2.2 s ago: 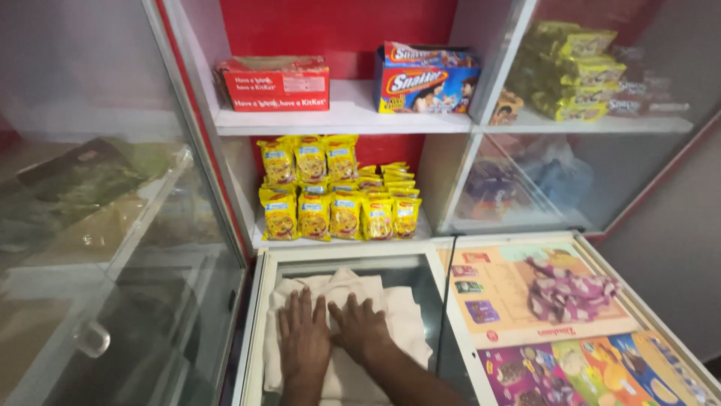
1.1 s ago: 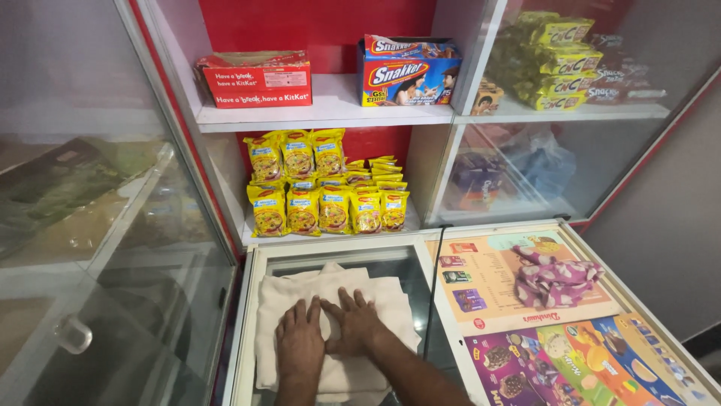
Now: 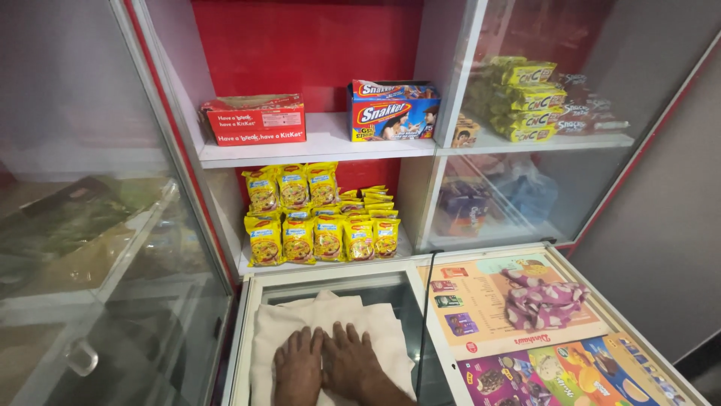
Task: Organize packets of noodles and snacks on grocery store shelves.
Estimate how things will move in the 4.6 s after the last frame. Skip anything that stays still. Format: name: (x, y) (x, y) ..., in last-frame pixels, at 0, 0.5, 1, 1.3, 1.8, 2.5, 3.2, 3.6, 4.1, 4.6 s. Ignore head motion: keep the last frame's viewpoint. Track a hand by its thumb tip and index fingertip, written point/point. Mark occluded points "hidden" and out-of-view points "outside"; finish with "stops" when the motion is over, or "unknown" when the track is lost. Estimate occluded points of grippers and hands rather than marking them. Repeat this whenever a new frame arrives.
left hand: (316, 361)/(318, 328) (329, 373)/(333, 356) (362, 399)/(363, 386) outside/(400, 393) outside outside outside outside outside outside
right hand: (320, 374)/(325, 331) (338, 383)/(340, 363) outside/(378, 395) outside/(408, 387) outside outside outside outside outside unknown

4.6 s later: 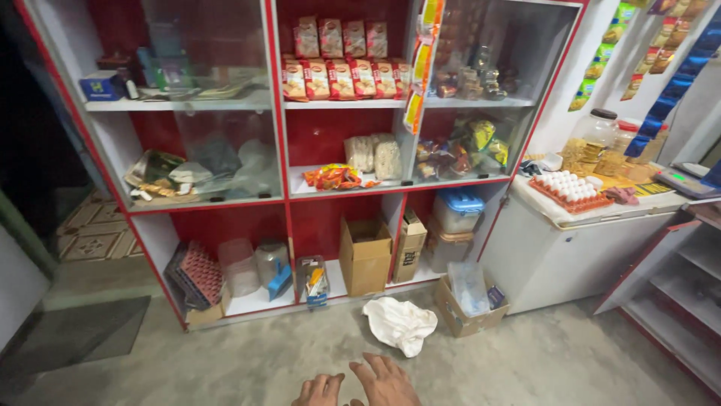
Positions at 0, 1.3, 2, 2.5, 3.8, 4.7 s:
left hand: (335, 395)/(341, 372) (318, 281)/(314, 258) (319, 297)/(305, 278) (316, 348)/(293, 329) outside outside
right hand: (355, 404)/(354, 363) (327, 272)/(321, 243) (333, 276)/(313, 252) (329, 327)/(305, 303) outside outside

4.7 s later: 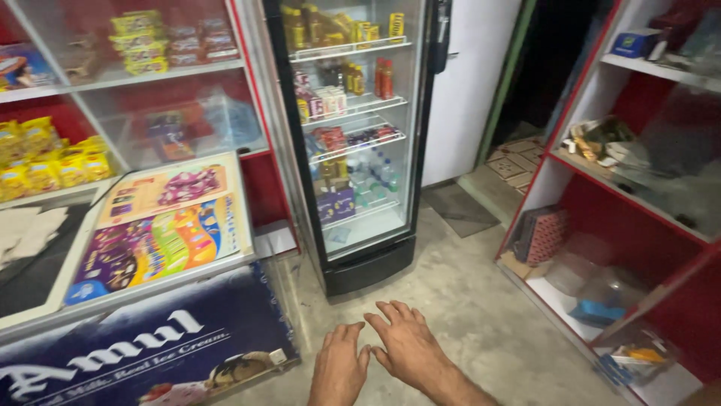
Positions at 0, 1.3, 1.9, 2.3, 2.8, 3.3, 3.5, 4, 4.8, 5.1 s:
left hand: (368, 349)/(362, 320) (407, 325)/(407, 297) (467, 310)/(467, 285) (546, 310)/(548, 285) (616, 304)/(622, 280) (639, 274)/(647, 259) (640, 264)/(647, 249) (670, 244)/(676, 233) (708, 235)/(718, 224) (704, 219)/(716, 208)
right hand: (375, 352)/(368, 316) (412, 329)/(412, 293) (474, 320)/(478, 283) (557, 320)/(563, 288) (629, 314)/(642, 285) (647, 274)/(668, 254) (644, 263)/(667, 244) (675, 245)/(692, 224) (711, 237)/outside (710, 231)/outside

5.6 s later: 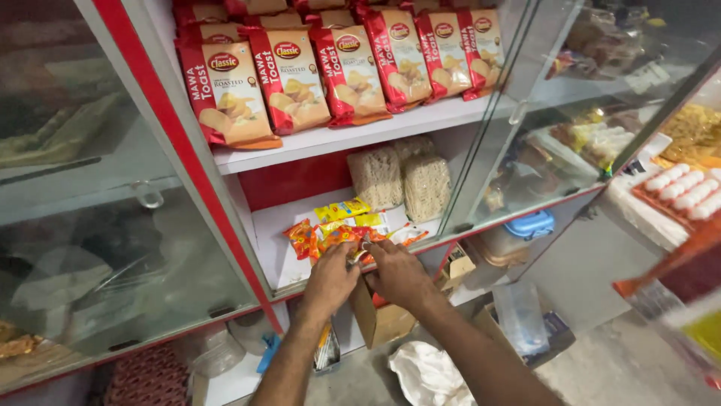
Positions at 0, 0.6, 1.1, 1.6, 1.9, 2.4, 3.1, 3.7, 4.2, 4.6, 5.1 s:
clear pack of dried noodles: (376, 178) (376, 178) (376, 178) (376, 178) (376, 178) (376, 178) (376, 178) (367, 204) (375, 204) (376, 203) (368, 199)
orange snack packets: (329, 240) (329, 240) (321, 232) (312, 220) (314, 223) (279, 221) (268, 231) stops
yellow snack packets: (344, 212) (344, 212) (344, 212) (344, 212) (341, 206) (337, 202) (324, 196) (305, 200) stops
left hand: (357, 264)/(353, 245) (375, 257)/(365, 236) (364, 268)/(355, 242) (341, 259)/(340, 237) (320, 266)/(319, 233) (333, 252)/(324, 238) (348, 248)/(342, 232) (358, 217)/(337, 203) (369, 199)/(364, 192) (374, 195)/(368, 189) (366, 204)/(355, 189)
right hand: (371, 277)/(368, 243) (379, 265)/(375, 243) (370, 278)/(363, 248) (347, 267)/(346, 247) (358, 286)/(361, 238) (339, 255)/(336, 232) (358, 252)/(360, 231) (361, 237)/(363, 213) (367, 225)/(372, 204) (370, 222)/(374, 199) (360, 224)/(363, 202)

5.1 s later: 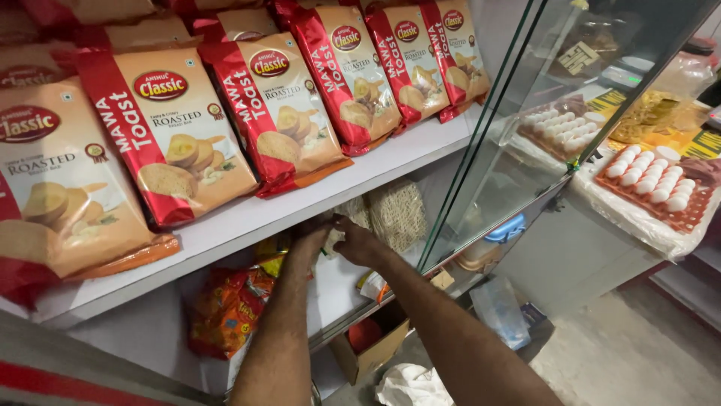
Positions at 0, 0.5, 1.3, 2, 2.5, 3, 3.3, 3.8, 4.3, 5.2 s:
clear pack of dried noodles: (344, 223) (343, 219) (348, 188) (350, 164) (357, 158) (358, 161) (359, 162) (368, 172) (362, 179) (347, 223)
left hand: (335, 219)/(320, 203) (334, 224)/(307, 206) (339, 223)/(328, 212) (335, 194)/(321, 184) (352, 177)/(323, 163) (363, 178)/(324, 168) (359, 171)/(343, 171) (326, 154)/(333, 143) (324, 168)/(343, 165) (328, 209)/(321, 205)
right hand: (335, 247)/(334, 221) (340, 251)/(343, 217) (358, 241)/(359, 211) (360, 205)/(365, 179) (359, 187)/(361, 161) (363, 185)/(364, 158) (356, 187)/(356, 164) (364, 197)/(358, 171) (367, 194)/(359, 181) (358, 210)/(370, 204)

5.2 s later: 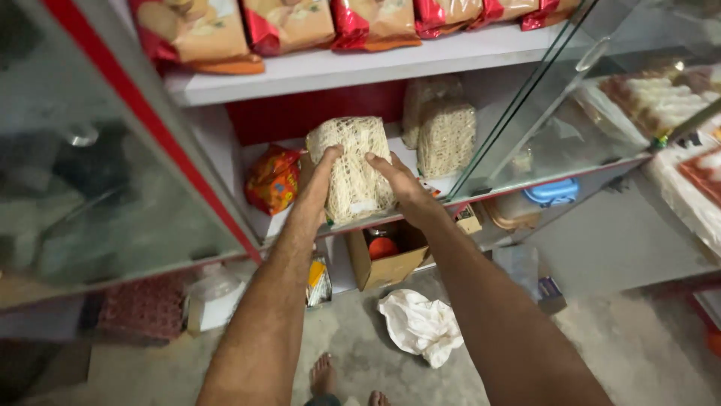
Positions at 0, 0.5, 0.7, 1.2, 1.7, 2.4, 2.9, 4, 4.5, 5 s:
clear pack of dried noodles: (354, 167) (344, 240) (328, 272) outside outside outside hidden hidden hidden hidden
left hand: (338, 149)/(335, 145) (333, 226)/(311, 209) (308, 259)/(287, 238) outside outside outside unknown
right hand: (371, 157)/(388, 156) (362, 229)/(353, 206) (346, 261)/(334, 229) outside/(230, 398) outside outside unknown

